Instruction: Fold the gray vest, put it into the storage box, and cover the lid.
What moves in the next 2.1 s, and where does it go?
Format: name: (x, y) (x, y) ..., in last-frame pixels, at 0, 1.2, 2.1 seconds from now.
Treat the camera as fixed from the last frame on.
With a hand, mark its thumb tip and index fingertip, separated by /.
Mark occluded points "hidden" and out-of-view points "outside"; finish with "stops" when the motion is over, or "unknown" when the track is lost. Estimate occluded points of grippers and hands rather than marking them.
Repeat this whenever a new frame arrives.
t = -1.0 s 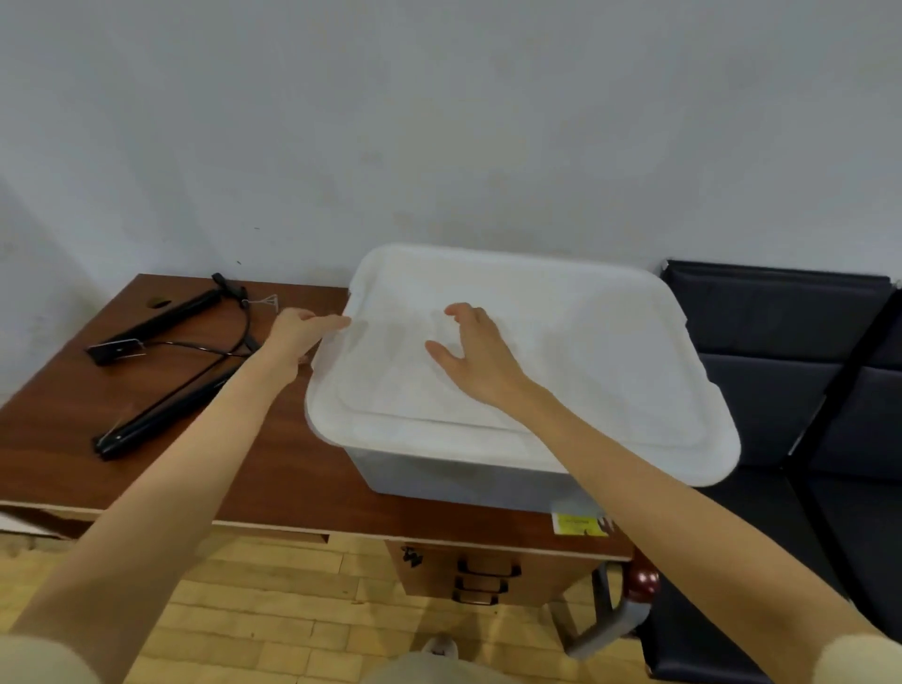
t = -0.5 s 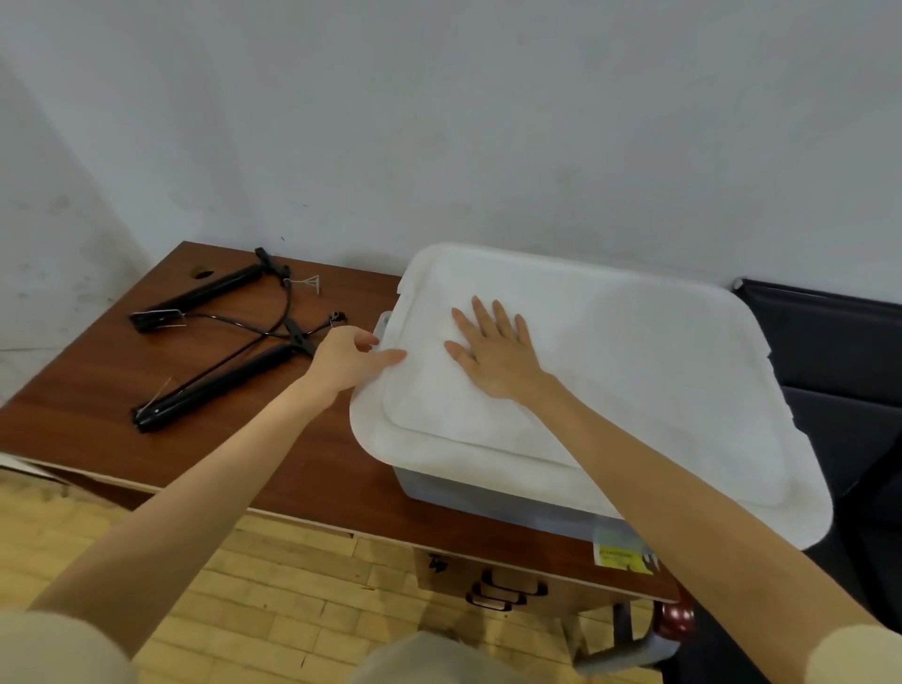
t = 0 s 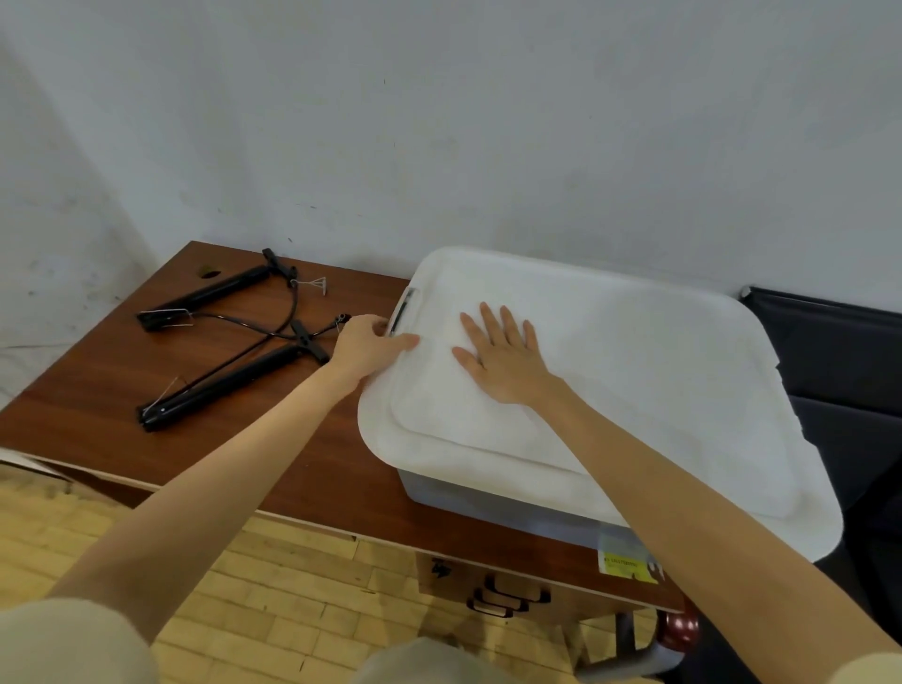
left hand: (417, 334)/(399, 337) (628, 388)/(616, 336) (647, 419)/(637, 360)
right hand: (459, 348)/(469, 312) (747, 397)/(826, 395) (770, 391)/(777, 406)

